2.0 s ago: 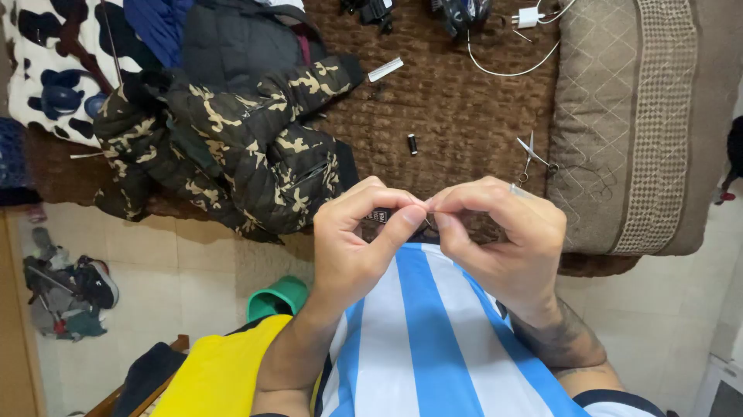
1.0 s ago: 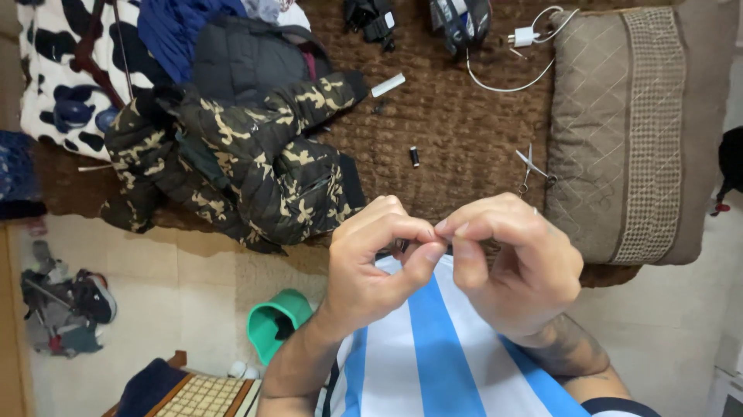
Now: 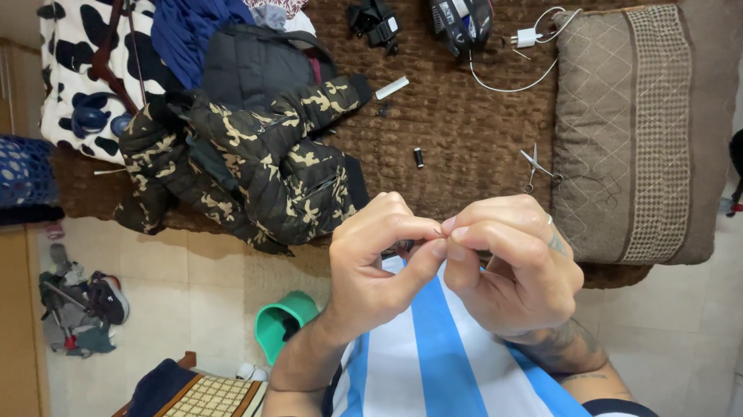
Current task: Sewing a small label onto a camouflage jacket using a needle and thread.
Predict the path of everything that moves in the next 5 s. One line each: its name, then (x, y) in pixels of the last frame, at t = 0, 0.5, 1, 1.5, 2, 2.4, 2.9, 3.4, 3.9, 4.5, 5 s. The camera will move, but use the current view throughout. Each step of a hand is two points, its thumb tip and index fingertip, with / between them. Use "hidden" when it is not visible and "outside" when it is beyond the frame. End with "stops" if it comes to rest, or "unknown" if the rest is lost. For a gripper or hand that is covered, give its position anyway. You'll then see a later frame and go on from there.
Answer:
needle with black thread: (445, 234) (445, 235) (449, 234) (447, 246) (445, 258) (444, 268) (443, 275) (437, 274) (433, 266) (415, 272) (416, 270)
left hand: (444, 246)/(443, 241) (446, 245)/(442, 243) (448, 244)/(445, 244) (410, 282)/(407, 276) (420, 287)/(414, 284) (427, 280)/(424, 273) (437, 279)/(435, 279) (432, 278)/(427, 277) (419, 273)/(414, 269) (417, 274)/(415, 279) (418, 273)/(419, 272)
right hand: (445, 234)/(467, 236) (445, 231)/(469, 235) (449, 230)/(476, 231) (567, 366)/(560, 396) (577, 384)/(571, 405) (462, 279)/(476, 271) (450, 275)/(462, 273) (441, 283)/(452, 276) (442, 282)/(454, 273) (418, 281)/(429, 274) (416, 272)/(427, 270)

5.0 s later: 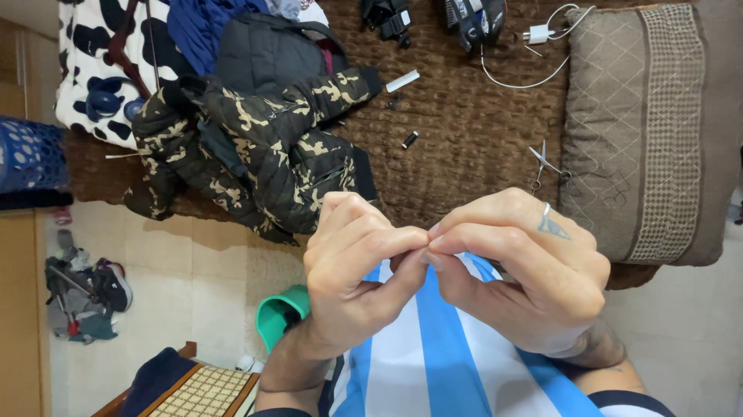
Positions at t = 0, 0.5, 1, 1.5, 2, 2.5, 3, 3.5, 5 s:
needle with black thread: (428, 244) (431, 249) (432, 251) (441, 250) (446, 250) (446, 250) (451, 247) (458, 235) hidden
left hand: (429, 250)/(431, 246) (429, 250)/(431, 250) (430, 255)/(432, 252) (439, 252)/(439, 251) (441, 251)/(441, 253) (440, 248)/(439, 251) (444, 248)/(441, 246) (446, 225)/(448, 228) (386, 133)/(384, 137)
right hand: (428, 246)/(441, 242) (426, 254)/(444, 247) (429, 256)/(446, 249) (436, 255)/(457, 249) (445, 252)/(463, 249) (445, 251)/(464, 248) (448, 251)/(465, 246) (459, 244)/(475, 238) (672, 122)/(665, 123)

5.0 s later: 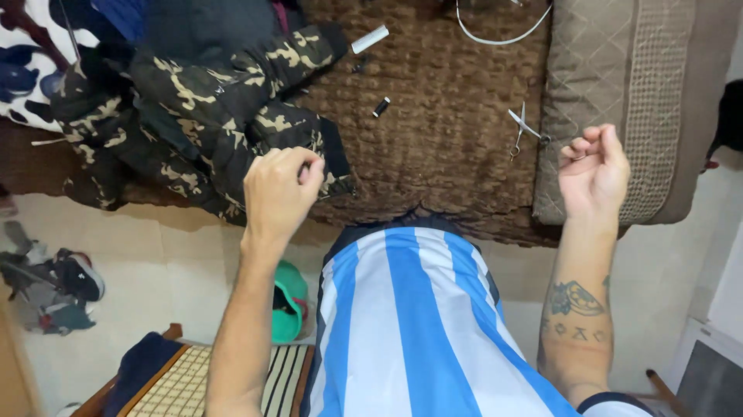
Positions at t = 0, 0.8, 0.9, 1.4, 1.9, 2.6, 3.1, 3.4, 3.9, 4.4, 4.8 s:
small silver scissors: (522, 125) (522, 125) (525, 104) (558, 93) (495, 99) (445, 106) (436, 101) (439, 102) (435, 105) (447, 108) (434, 104)
small black label: hidden (325, 163) (327, 170) (337, 178) (338, 185) (336, 202) (335, 203) (334, 205) (331, 203) (338, 193) (338, 195)
left hand: (316, 162)/(314, 167) (338, 157)/(334, 166) (341, 165)/(337, 175) (349, 173)/(347, 179) (348, 183)/(346, 184) (348, 194)/(345, 199) (347, 196)/(344, 200) (347, 197)/(343, 202) (343, 194)/(341, 200) (350, 186)/(347, 191) (350, 189)/(348, 195)
right hand: (612, 130)/(605, 132) (547, 114)/(547, 121) (543, 104)/(546, 104) (559, 94)/(566, 95) (488, 85)/(487, 90) (452, 86)/(441, 87) (446, 82)/(434, 84) (446, 93)/(438, 88) (446, 99)/(435, 93) (466, 103)/(452, 97) (452, 91)/(438, 90)

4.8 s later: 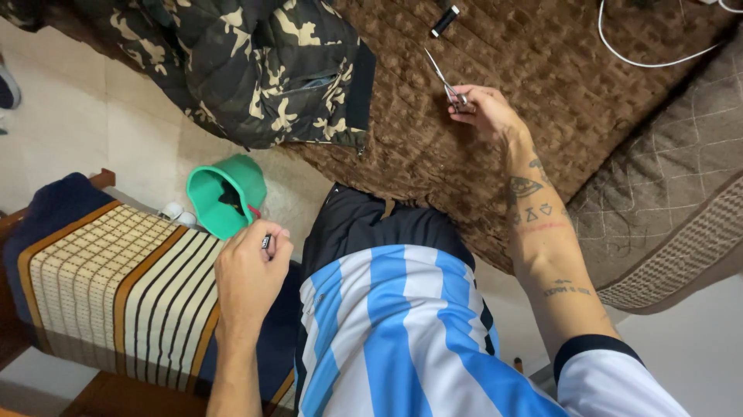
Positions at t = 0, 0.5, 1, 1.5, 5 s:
small silver scissors: (447, 86) (455, 79) (454, 65) (471, 83) (447, 332)
right hand: (466, 99)/(451, 89) (474, 92)/(458, 84) (468, 78)/(454, 69) (479, 99)/(475, 90) outside

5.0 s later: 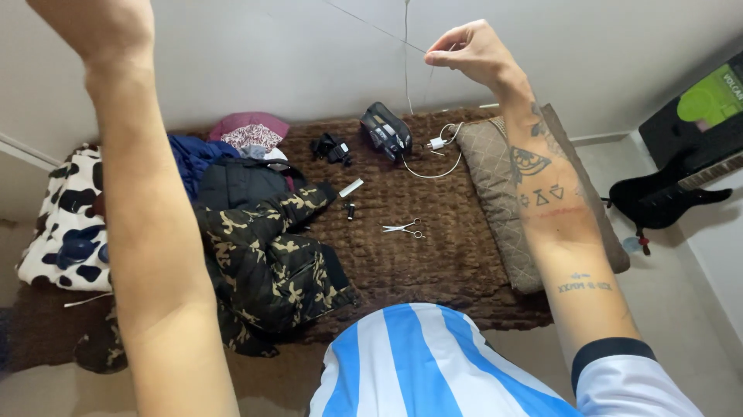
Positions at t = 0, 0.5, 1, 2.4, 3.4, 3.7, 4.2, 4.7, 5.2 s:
needle with black thread: (389, 34) (390, 47) (388, 68) hidden (451, 247) (448, 248) (438, 239) (429, 246) (426, 250)
right hand: (426, 62)/(427, 57) (434, 70)/(433, 67) (435, 84)/(433, 83) (473, 229)/(476, 234) (464, 246)/(467, 251) (458, 246)/(460, 248) (468, 226)/(468, 220) (435, 247)/(438, 223) (430, 255)/(428, 248)

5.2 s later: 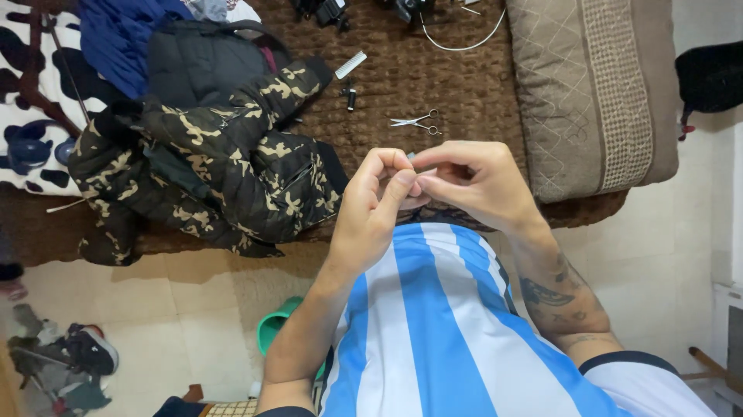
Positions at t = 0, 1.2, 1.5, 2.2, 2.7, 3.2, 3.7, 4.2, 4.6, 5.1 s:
needle with black thread: (416, 175) hidden hidden (418, 178) (422, 174) (428, 170) (430, 171) (412, 172) (434, 180) (428, 190)
left hand: (407, 170)/(411, 169) (397, 192)/(397, 191) (396, 189)/(396, 185) (407, 182)/(408, 181) (380, 174)/(383, 175) (417, 171)/(417, 169) (419, 173)/(418, 167) (407, 173)/(405, 162) (426, 187)/(426, 178) (427, 200)/(430, 191)
right hand: (421, 181)/(417, 172) (575, 61)/(585, 45) (546, 85)/(551, 70) (437, 153)/(435, 142) (490, 134)/(495, 109) (442, 177)/(462, 102) (433, 197)/(449, 118) (429, 206)/(440, 129) (454, 179)/(435, 143) (441, 197)/(434, 185)

